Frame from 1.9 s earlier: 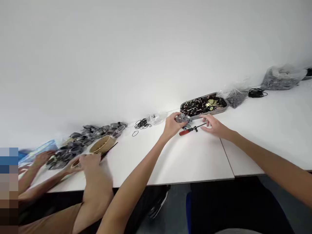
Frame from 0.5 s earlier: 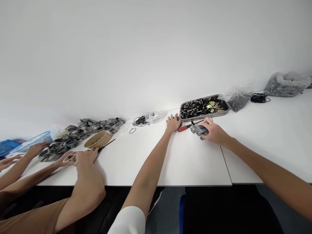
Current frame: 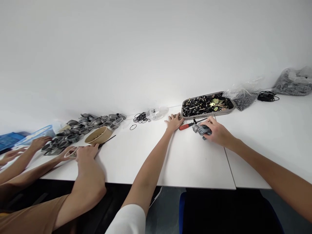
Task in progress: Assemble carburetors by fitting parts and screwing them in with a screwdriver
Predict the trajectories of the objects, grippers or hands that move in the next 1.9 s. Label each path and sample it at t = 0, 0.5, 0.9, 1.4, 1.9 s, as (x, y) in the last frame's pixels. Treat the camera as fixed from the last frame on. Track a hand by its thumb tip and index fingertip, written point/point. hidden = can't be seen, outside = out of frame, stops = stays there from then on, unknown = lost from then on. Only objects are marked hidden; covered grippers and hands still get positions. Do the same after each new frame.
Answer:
left hand: (184, 117)/(180, 113) (183, 117)/(179, 112) (180, 116)/(179, 111) (179, 114)/(176, 110) (165, 117)/(163, 119)

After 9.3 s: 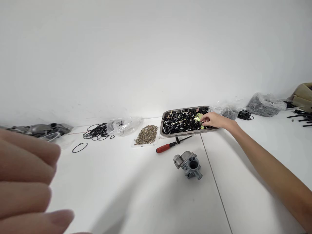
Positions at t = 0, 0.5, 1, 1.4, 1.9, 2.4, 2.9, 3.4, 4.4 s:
grey metal carburetor body: (189, 165) (189, 165) (189, 165) (189, 165) (189, 165) (191, 169) (201, 176) (205, 186) (204, 186)
brass shaft with black lever: hidden hidden (191, 121) (193, 137) (186, 137) (181, 134) (182, 135) (175, 193) (183, 191)
right hand: (202, 124)/(200, 123) (201, 121)/(197, 116) (189, 115)/(185, 103) (185, 131)/(178, 116) (183, 120)/(179, 125) (167, 171)/(173, 172) (179, 170)/(184, 174) (184, 181)/(184, 182) (185, 177)/(186, 178)

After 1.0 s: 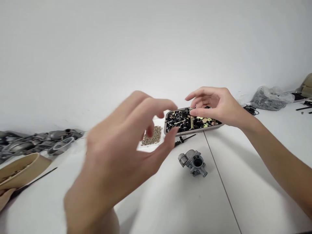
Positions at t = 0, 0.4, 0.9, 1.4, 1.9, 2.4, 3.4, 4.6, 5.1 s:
grey metal carburetor body: (194, 162) (194, 162) (194, 162) (196, 167) (207, 173) (210, 183) stops
brass shaft with black lever: (192, 120) (194, 135) (187, 135) (183, 132) (183, 133) (181, 190) (188, 188) (190, 189) (192, 191)
left hand: (169, 133)/(173, 118) (185, 135)/(184, 131) (179, 134)/(179, 135) (173, 132)/(173, 131) (178, 135)/(172, 132) (178, 193)/(177, 195) (188, 190)/(186, 192) (192, 200)/(182, 184) (187, 194)/(187, 189)
right hand: (190, 114)/(186, 102) (185, 130)/(178, 115) (183, 119)/(181, 124) (173, 169)/(178, 170) (183, 167)/(189, 172) (189, 178)/(189, 179) (190, 174)/(191, 176) (190, 172)/(192, 174) (190, 171)/(192, 173)

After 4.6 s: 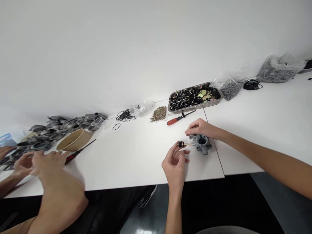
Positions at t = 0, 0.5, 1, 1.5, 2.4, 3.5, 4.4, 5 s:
brass shaft with black lever: (185, 144) (186, 145) (186, 145) (189, 145) (193, 143) stops
left hand: (185, 149)/(180, 142) (181, 145)/(183, 145) (181, 145)/(183, 145) (186, 146)/(188, 144) (189, 143)/(190, 141) (186, 145)/(186, 143) (191, 148)/(192, 142) (188, 151)/(189, 141)

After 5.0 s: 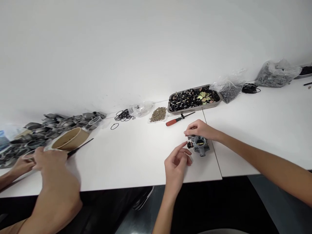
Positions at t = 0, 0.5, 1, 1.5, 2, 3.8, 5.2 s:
red-handled screwdriver: (178, 119) (178, 118) (179, 120) (179, 121) (155, 106) hidden (143, 111)
flat brass valve plate: hidden hidden hidden hidden (203, 97) (194, 108) (198, 141)
left hand: (187, 153)/(188, 143) (177, 119)/(177, 118) (178, 121)/(181, 120) (178, 122)/(181, 121) (156, 109)/(156, 104) unknown
right hand: (184, 133)/(187, 137) (183, 133)/(186, 137) (185, 121)/(186, 121) (185, 110)/(182, 110) (202, 99)/(201, 100) (190, 104)/(193, 105) (194, 139)/(192, 140)

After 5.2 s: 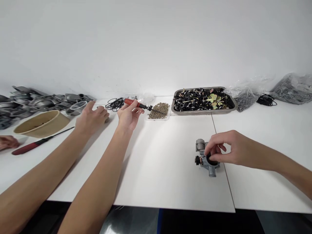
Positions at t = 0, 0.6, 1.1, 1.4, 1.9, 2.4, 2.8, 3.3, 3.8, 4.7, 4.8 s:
red-handled screwdriver: (143, 106) (140, 100) (184, 90) (192, 105) (199, 118) (202, 121) (201, 120) (199, 116) (193, 110) (195, 108) (195, 109)
left hand: (139, 99)/(136, 102) (136, 91)/(134, 95) (182, 72)/(181, 75) (193, 88)/(190, 90) (202, 103)/(201, 104) (205, 108)/(205, 108) (205, 107)/(203, 108) (202, 104)/(202, 104) (196, 95)/(195, 96) (198, 96)/(196, 91) (199, 97)/(196, 91)
right hand: (209, 157)/(206, 157) (211, 186)/(190, 153) (204, 176)/(195, 163) (204, 174)/(197, 162) (203, 176)/(196, 161) (203, 176)/(196, 161) (203, 176)/(196, 161) (210, 177)/(196, 151) (207, 157)/(209, 155) (206, 147)/(208, 149) (205, 147)/(207, 149)

